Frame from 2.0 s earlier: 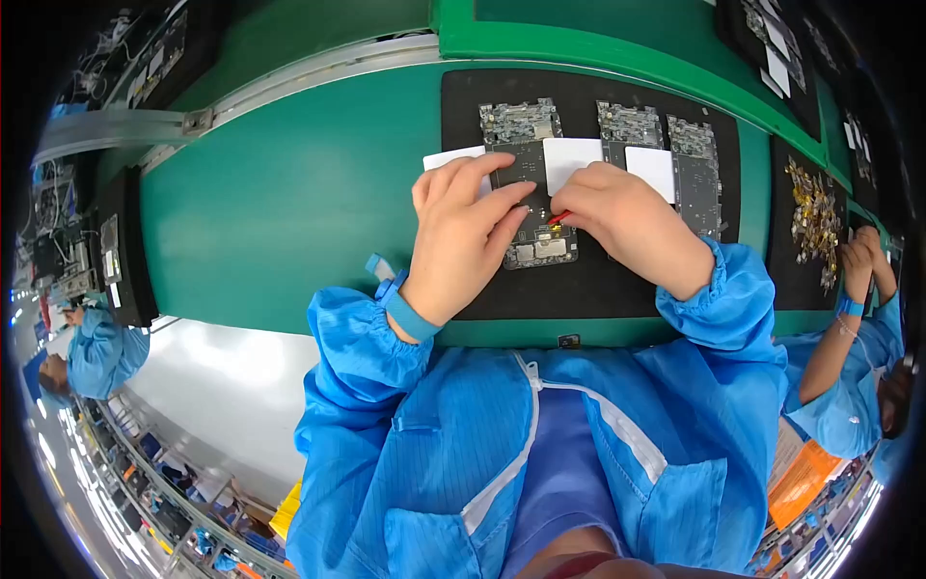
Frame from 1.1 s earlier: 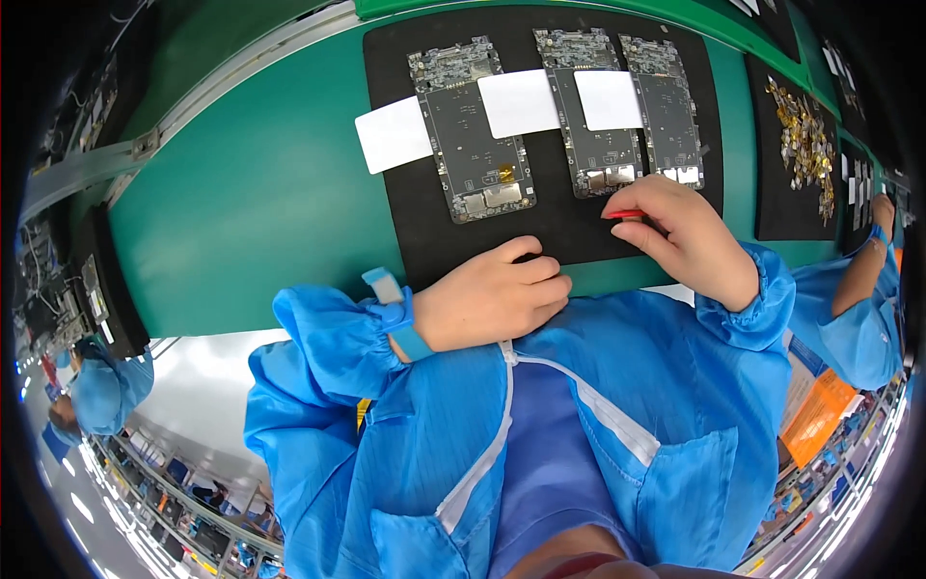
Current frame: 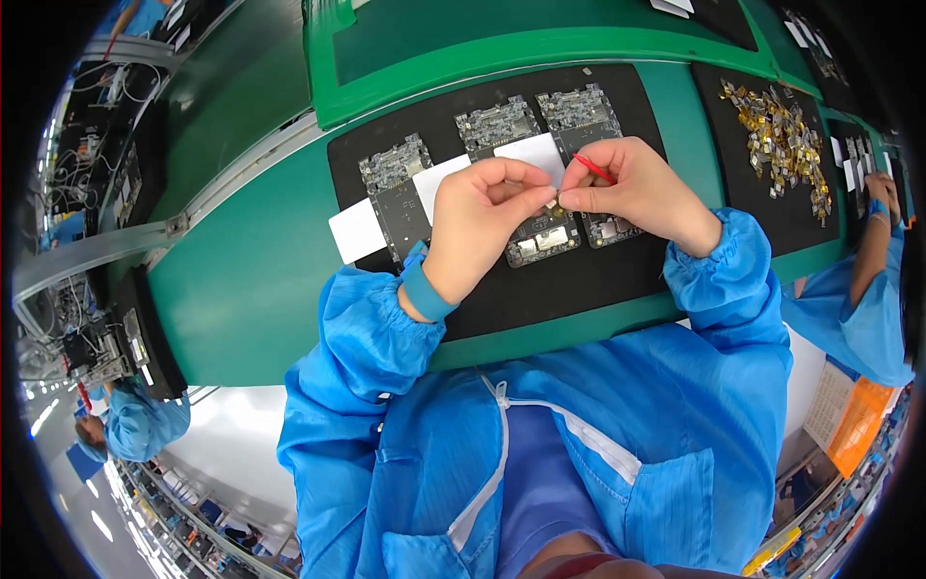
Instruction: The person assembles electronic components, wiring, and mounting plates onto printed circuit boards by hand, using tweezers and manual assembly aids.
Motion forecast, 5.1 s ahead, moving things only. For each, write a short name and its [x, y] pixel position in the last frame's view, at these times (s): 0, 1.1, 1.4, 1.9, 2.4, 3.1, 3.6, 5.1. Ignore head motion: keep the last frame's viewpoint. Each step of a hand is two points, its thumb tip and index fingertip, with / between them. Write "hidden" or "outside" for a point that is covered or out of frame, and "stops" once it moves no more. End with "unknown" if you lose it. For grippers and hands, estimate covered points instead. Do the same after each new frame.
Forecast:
red tweezers: [593, 168] [560, 208] [627, 192] [709, 175] [761, 167] [692, 262] [690, 218] [644, 257]
small metal component with gold tape: [554, 204] [547, 233] [555, 225] [555, 232] stops
small metal component with gold tape: hidden hidden hidden hidden hidden [653, 192] [595, 208] [598, 243]
left hand: [543, 192]/[539, 174] [531, 245]/[533, 229] [510, 236]/[513, 178] [506, 243]/[511, 167] [523, 240]/[525, 203] [665, 208]/[669, 194] [604, 207]/[603, 197] [590, 235]/[609, 215]
right hand: [562, 199]/[563, 199] [562, 230]/[562, 204] [562, 215]/[566, 203] [567, 243]/[572, 230] [746, 161]/[755, 154] [681, 215]/[684, 204] [661, 202]/[656, 188] [646, 260]/[662, 240]

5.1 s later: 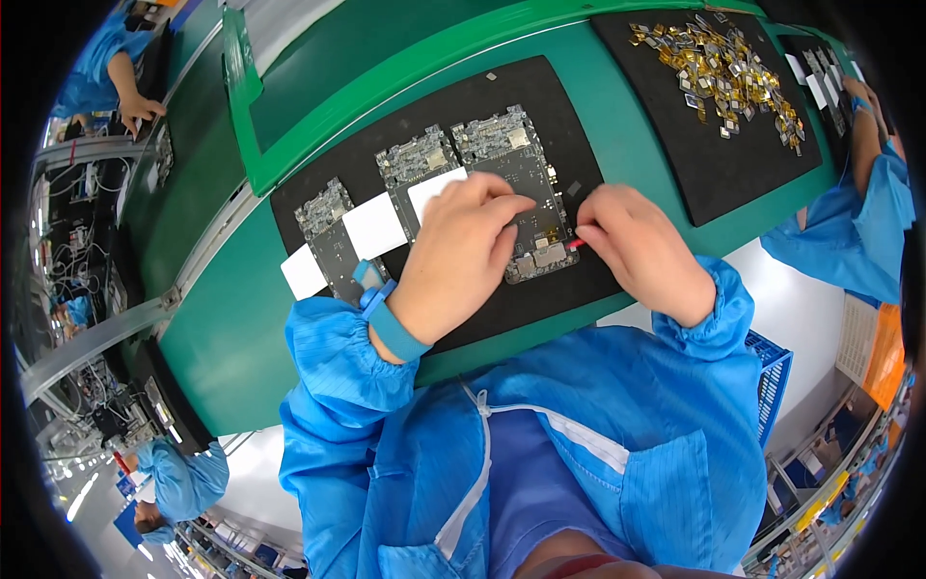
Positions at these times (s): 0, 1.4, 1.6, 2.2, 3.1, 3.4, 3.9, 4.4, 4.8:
red tweezers: [576, 245] [710, 96] [730, 103] [554, 237] [573, 208] [572, 209] [554, 226] [550, 238] [561, 241]
small metal component with gold tape: hidden hidden hidden [484, 252] [543, 229] [541, 230] [541, 239] hidden hidden
left hand: [512, 236]/[528, 210] [477, 258]/[479, 228] [469, 265]/[473, 237] [469, 259]/[487, 219] [528, 284]/[519, 226] [530, 291]/[520, 220] [525, 291]/[523, 218] [531, 289]/[525, 223] [533, 284]/[529, 220]
right hand: [579, 247]/[593, 221] [694, 87]/[708, 77] [709, 95]/[713, 92] [521, 260]/[522, 243] [550, 227]/[551, 215] [553, 225]/[554, 216] [550, 235]/[552, 226] [553, 239]/[555, 230] [564, 238]/[558, 232]

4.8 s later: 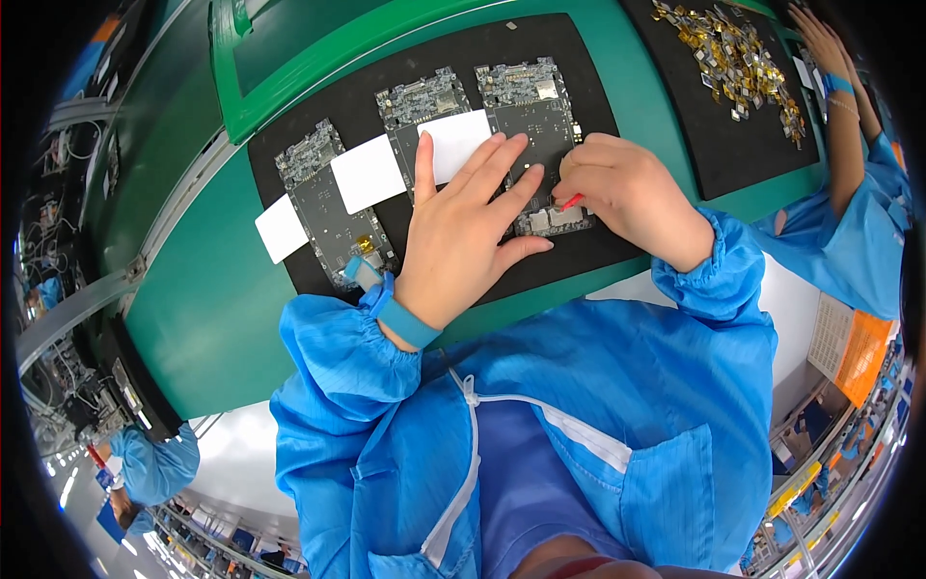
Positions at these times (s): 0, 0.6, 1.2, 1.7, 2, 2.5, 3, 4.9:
red tweezers: [573, 201] [576, 203] [573, 187] [654, 124] [689, 97] [731, 67] [545, 169] [485, 216]
small metal component with gold tape: hidden hidden hidden hidden hidden [713, 66] [507, 182] hidden
left hand: [538, 247]/[540, 176] [545, 241]/[542, 169] [546, 233]/[545, 164] [549, 228]/[544, 161] [549, 235]/[543, 158] [513, 222]/[495, 173] [449, 233]/[442, 194] [454, 254]/[445, 201]
right hand: [576, 199]/[572, 191] [579, 202]/[574, 187] [605, 195]/[599, 183] [600, 207]/[591, 193] [702, 81]/[706, 73] [717, 61]/[725, 55] [514, 186]/[505, 181] [496, 214]/[489, 206]

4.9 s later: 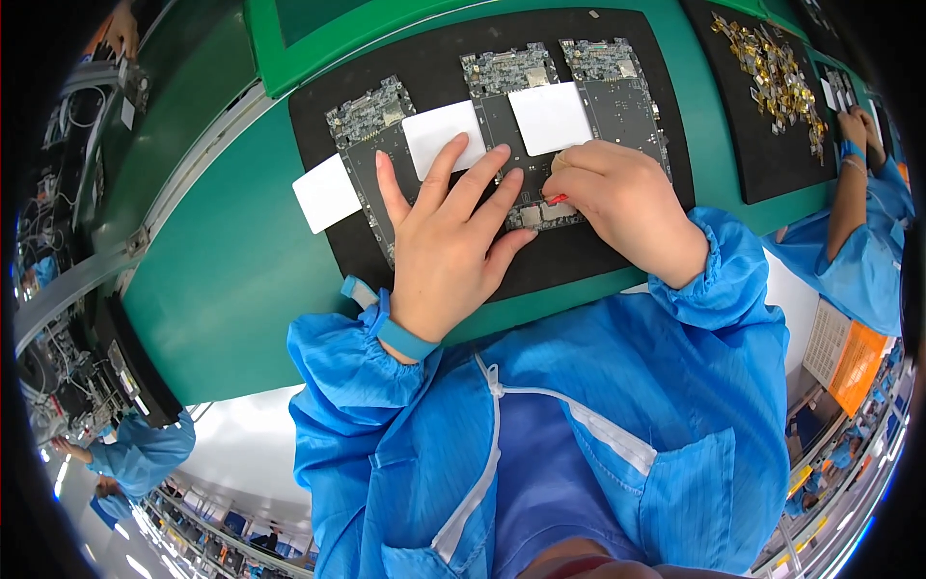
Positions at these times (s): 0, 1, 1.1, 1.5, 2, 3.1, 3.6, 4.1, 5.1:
red tweezers: [557, 198] [719, 94] [730, 87] [755, 73] [760, 75] [443, 216] [465, 192] [458, 190] [444, 237]
small metal component with gold tape: hidden hidden hidden hidden hidden [410, 249] [428, 214] [429, 212] [427, 223]
left hand: [517, 235]/[515, 179] [524, 232]/[515, 174] [523, 239]/[512, 179] [516, 228]/[503, 178] [500, 234]/[491, 192] [419, 268]/[397, 238] [431, 274]/[406, 221] [428, 267]/[409, 220] [431, 262]/[414, 220]
right hand: [568, 197]/[562, 189] [604, 172]/[592, 152] [690, 80]/[696, 60] [737, 69]/[745, 67] [740, 71]/[752, 74] [409, 262]/[409, 242] [442, 205]/[440, 193] [441, 207]/[441, 196] [461, 230]/[444, 219]

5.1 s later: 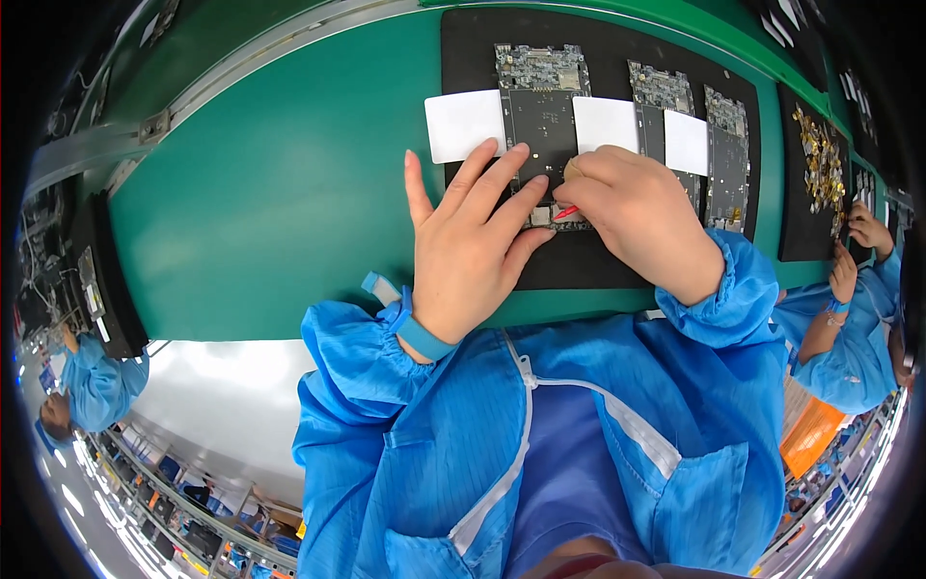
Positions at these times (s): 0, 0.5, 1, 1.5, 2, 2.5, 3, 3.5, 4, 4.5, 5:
red tweezers: [567, 213] [585, 205] [591, 216] [575, 229] [778, 223] [823, 113] [813, 55] [838, 103] hidden hidden hidden
black foam tray of circuit boards: [802, 29] [802, 29] [802, 29] [802, 29] [802, 29] [802, 29] outside outside [644, 162] [595, 142] [595, 142]
left hand: [534, 234]/[539, 186] [536, 232]/[541, 183] [537, 229]/[539, 184] [534, 225]/[539, 177] [498, 217]/[476, 151] [499, 181]/[487, 123] outside outside [415, 71]/outside [380, 49]/outside [533, 96]/[551, 66]
right hand: [585, 211]/[575, 196] [579, 222]/[565, 158] [580, 229]/[565, 160] [578, 225]/[555, 163] [760, 217]/[774, 200] [808, 106]/[811, 112] [796, 40]/[797, 50] [823, 95]/[822, 91] [637, 326]/[624, 307] [767, 243]/[755, 247] [793, 143]/[797, 134]

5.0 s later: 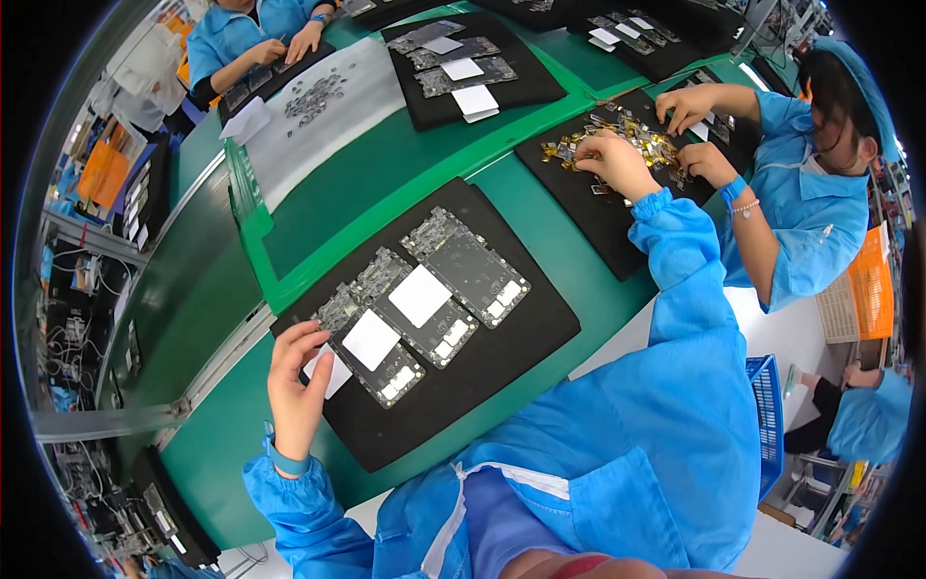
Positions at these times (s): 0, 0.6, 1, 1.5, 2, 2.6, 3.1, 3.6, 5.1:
bunch of gold-taped metal components: hidden [486, 234] [388, 359] [366, 410] [354, 395] hidden hidden hidden [365, 390]
small metal component with gold tape: hidden hidden hidden [374, 369] [383, 364] [392, 373] [403, 366] [405, 372] [397, 371]
left hand: [329, 356]/[327, 336] [398, 334]/[396, 290] [383, 365]/[384, 332] [360, 376]/[382, 373] [380, 381]/[389, 369] [392, 390]/[384, 383] [414, 399]/[389, 365] [416, 398]/[396, 372] [350, 354]/[378, 344]
right hand: [580, 167]/[579, 155] [481, 243]/[478, 244] [393, 353]/[389, 345] [384, 382]/[385, 368] [389, 368]/[384, 352] [403, 368]/[397, 362] [414, 358]/[409, 352] [412, 363]/[413, 356] [410, 356]/[410, 337]

